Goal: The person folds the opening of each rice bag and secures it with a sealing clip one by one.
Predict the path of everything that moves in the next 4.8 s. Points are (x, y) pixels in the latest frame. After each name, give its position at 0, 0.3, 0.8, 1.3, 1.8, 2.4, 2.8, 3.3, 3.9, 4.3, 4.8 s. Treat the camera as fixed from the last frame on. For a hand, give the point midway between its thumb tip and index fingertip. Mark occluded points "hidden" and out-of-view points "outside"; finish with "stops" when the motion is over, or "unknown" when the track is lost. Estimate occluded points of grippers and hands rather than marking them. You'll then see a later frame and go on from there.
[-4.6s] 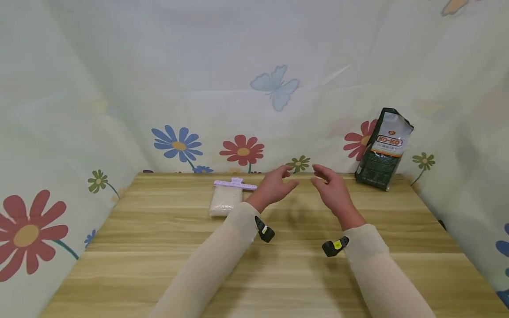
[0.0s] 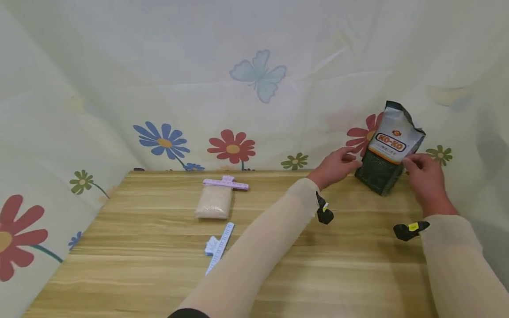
green and silver KO-KO rice bag: (387, 152) (376, 159) (370, 169) (369, 174) (355, 181) (332, 188) (314, 191) (287, 195) (265, 197) (262, 197) (261, 199)
left hand: (352, 156) (347, 154) (347, 155) (346, 156) (333, 163) (312, 168) (295, 171) (269, 171) (248, 173) (246, 176) (247, 178)
right hand: (395, 159) (383, 167) (379, 178) (379, 180) (368, 185) (347, 189) (332, 189) (306, 190) (286, 194) (284, 194) (278, 167)

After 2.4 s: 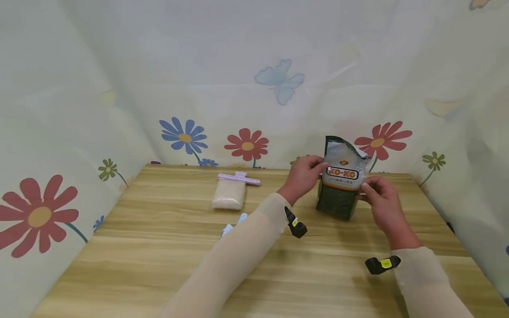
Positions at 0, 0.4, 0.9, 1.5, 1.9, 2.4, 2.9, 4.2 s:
green and silver KO-KO rice bag: (342, 180) (326, 182) (304, 184) (285, 186) stops
left hand: (322, 164) (308, 167) (284, 166) (266, 167) (265, 169) (265, 170) (275, 152) (271, 150)
right hand: (354, 183) (340, 183) (317, 184) (299, 186) (297, 186) (294, 162) stops

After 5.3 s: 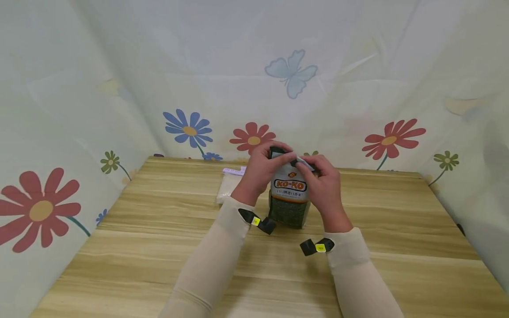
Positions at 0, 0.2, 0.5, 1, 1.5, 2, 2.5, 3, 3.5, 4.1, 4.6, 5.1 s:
green and silver KO-KO rice bag: (289, 191) (289, 191) (290, 190) (290, 189) (291, 189) (289, 183) (284, 183) stops
left hand: (288, 152) (288, 153) (286, 151) (285, 148) (290, 159) (287, 151) (280, 154) (278, 156) stops
right hand: (292, 161) (292, 164) (296, 165) (301, 163) (302, 162) (299, 155) (294, 157) (290, 164) (275, 184) (270, 197) (245, 217) (231, 224)

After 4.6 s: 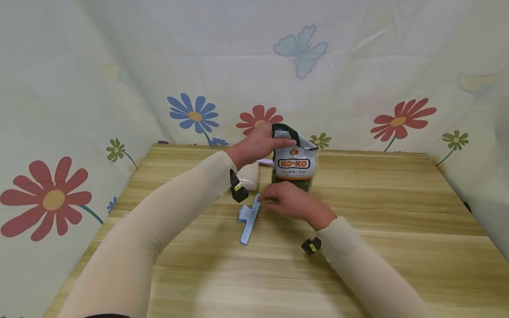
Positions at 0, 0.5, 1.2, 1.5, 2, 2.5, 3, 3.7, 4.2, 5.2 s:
green and silver KO-KO rice bag: (293, 167) (294, 168) (293, 170) (293, 170) (292, 170) (291, 168) (290, 171) (283, 173) stops
blue sealing clip: (249, 218) (249, 218) (253, 231) (255, 232) (255, 231) (267, 224) (284, 214) (299, 198) (311, 186) (322, 175)
left hand: (290, 143) (289, 144) (290, 147) (290, 147) (288, 146) (287, 144) (285, 145) (277, 144) stops
right hand: (256, 203) (242, 210) (244, 219) (248, 222) (247, 224) (262, 220) (280, 212) (297, 196) (308, 186) (325, 173)

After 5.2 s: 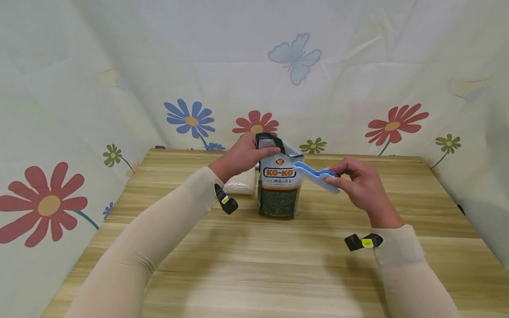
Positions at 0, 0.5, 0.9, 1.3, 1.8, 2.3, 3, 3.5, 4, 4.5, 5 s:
blue sealing clip: (319, 178) (322, 171) (321, 169) (315, 167) (310, 165) (304, 162) (298, 156) (292, 153) (286, 149) stops
right hand: (321, 175) (326, 169) (324, 168) (318, 166) (312, 163) (307, 159) (299, 154) (294, 150) (288, 146) stops

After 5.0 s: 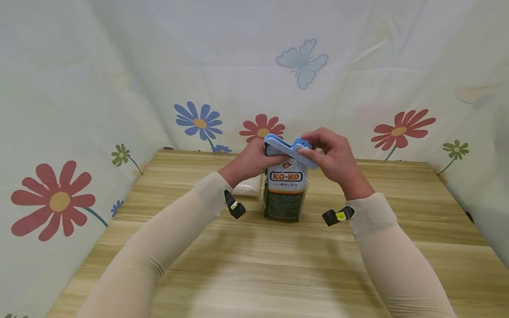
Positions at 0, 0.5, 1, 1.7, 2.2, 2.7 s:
green and silver KO-KO rice bag: (285, 180) (285, 182) (284, 181) (284, 182) (304, 179) (305, 186)
blue sealing clip: (292, 151) (291, 150) (291, 150) (291, 149) (312, 141) (310, 152)
left hand: (284, 155) (283, 161) (277, 175) (267, 188) (283, 184) (289, 186)
right hand: (294, 146) (296, 150) (299, 164) (294, 182) (310, 178) (310, 179)

